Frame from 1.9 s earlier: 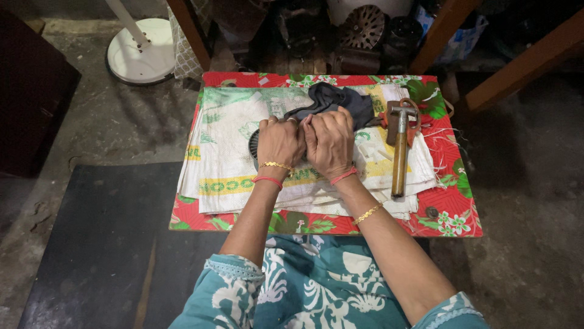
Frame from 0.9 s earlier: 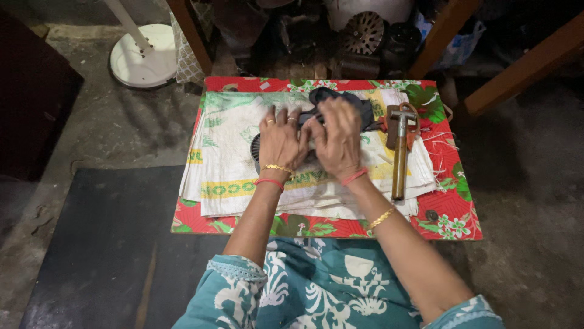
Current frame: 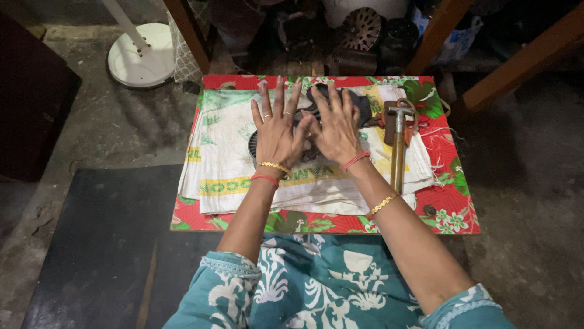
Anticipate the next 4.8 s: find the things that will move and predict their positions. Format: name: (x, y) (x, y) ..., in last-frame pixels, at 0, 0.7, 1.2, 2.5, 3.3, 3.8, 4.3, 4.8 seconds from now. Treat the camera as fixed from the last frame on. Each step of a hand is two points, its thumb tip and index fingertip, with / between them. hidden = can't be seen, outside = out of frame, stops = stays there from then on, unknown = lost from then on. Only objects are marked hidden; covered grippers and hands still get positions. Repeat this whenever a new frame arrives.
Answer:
left hand: (311, 118)/(298, 83) (304, 117)/(285, 89) (305, 124)/(293, 96) (299, 99)/(289, 98) (297, 97)/(283, 97) stops
right hand: (302, 117)/(315, 86) (293, 104)/(305, 84) (293, 103)/(307, 102) (307, 107)/(326, 102) (308, 106)/(326, 97) (316, 103)/(336, 98) (313, 114)/(326, 104) (329, 96)/(326, 105)

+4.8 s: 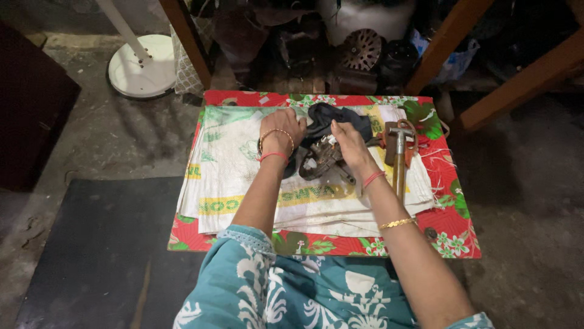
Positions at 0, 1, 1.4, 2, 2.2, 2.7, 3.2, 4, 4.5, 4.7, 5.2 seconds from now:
spool of copper wire: (286, 163) (286, 163) (286, 163) (286, 163) (286, 163) (275, 157) (279, 185) (268, 180) (274, 183) (319, 245) (318, 213)
left hand: (303, 117)/(289, 120) (301, 116)/(288, 119) (302, 118)/(288, 120) (301, 116)/(288, 120) (301, 115)/(288, 118) (286, 172)/(280, 130) (275, 192)/(262, 135) (245, 173)/(253, 132) (251, 158)/(265, 126) (304, 214)/(316, 170) (292, 176)/(309, 138)
right hand: (335, 123)/(331, 130) (319, 183)/(311, 189) (371, 149)/(360, 161) (336, 146)/(342, 129) (302, 182)/(318, 146) (301, 167)/(311, 152) (314, 160)/(318, 145) (316, 171)/(314, 183) (308, 184)/(309, 194) (327, 147)/(334, 167) (330, 148)/(329, 158)

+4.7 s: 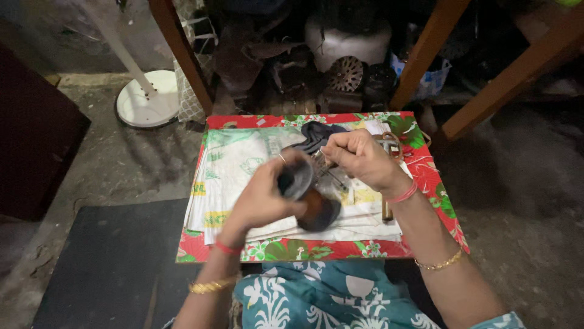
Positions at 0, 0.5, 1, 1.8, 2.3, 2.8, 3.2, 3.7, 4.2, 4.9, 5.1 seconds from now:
spool of copper wire: (308, 196) (306, 174) (297, 149) (303, 165) (302, 153) (313, 140) (309, 155) (303, 153) (317, 155) (312, 147) (312, 148)
left hand: (303, 207)/(312, 168) (292, 173)/(305, 142) (273, 157)/(283, 137) (283, 166)/(298, 150) (307, 170)/(289, 130) (328, 155)/(295, 126) (323, 175)/(294, 147) (302, 166)/(279, 151) (323, 171)/(292, 148) (310, 164)/(289, 142) (313, 162)/(291, 142)
right hand: (321, 149)/(328, 167) (326, 153)/(325, 162) (328, 188)/(327, 195) (325, 182)/(317, 172) (319, 158)/(316, 153) (331, 153)/(324, 155) (329, 167)/(326, 168) (335, 167)/(326, 162) (346, 172)/(349, 167) (340, 168)/(337, 156) (338, 167)/(343, 160)

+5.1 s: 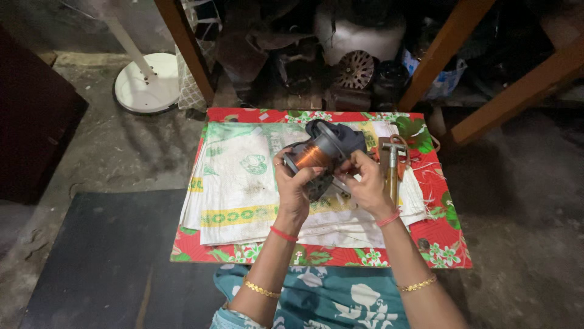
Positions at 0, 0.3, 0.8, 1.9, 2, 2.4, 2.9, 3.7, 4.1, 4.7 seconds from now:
spool of copper wire: (314, 156) (312, 155) (316, 154) (315, 150) (313, 154) (292, 162) (310, 159) (321, 211) (259, 188) (270, 183)
left hand: (314, 171)/(291, 148) (312, 169)/(289, 147) (311, 164)/(294, 147) (311, 160)/(297, 148) (306, 164)/(291, 152) (287, 163)/(274, 150) (316, 174)/(284, 151) (309, 240)/(309, 228) (269, 221)/(270, 216) (321, 210)/(301, 171)
right hand: (340, 175)/(346, 169) (345, 173)/(346, 168) (344, 165)/(348, 161) (343, 158)/(346, 157) (339, 163)/(344, 165) (335, 172)/(334, 168) (332, 174)/(340, 153) (341, 192)/(339, 187) (320, 204)/(325, 202) (328, 189)/(335, 188)

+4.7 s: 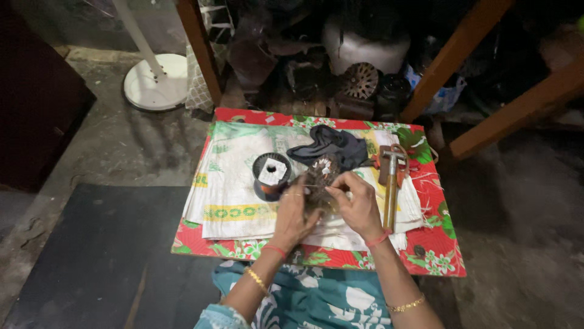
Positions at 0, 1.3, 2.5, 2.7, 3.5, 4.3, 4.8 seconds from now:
right hand: (329, 188)/(336, 187) (329, 150)/(336, 153) (322, 190)/(321, 185) (328, 187)/(324, 183) (303, 175)/(302, 172) (338, 168)/(334, 164) (324, 154)/(327, 158)

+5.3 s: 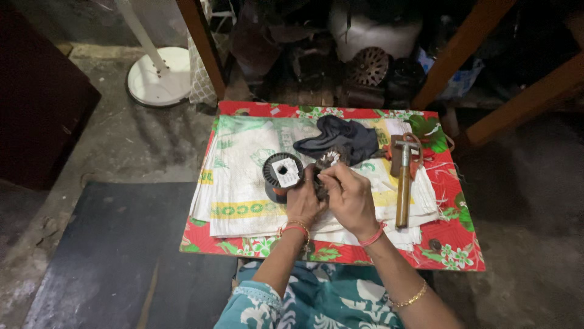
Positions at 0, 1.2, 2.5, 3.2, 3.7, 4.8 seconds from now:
right hand: (325, 179)/(329, 179) (353, 167)/(355, 171) (333, 139)/(336, 140) (345, 163)/(346, 160) (358, 152)/(360, 155) (362, 174)/(367, 137)

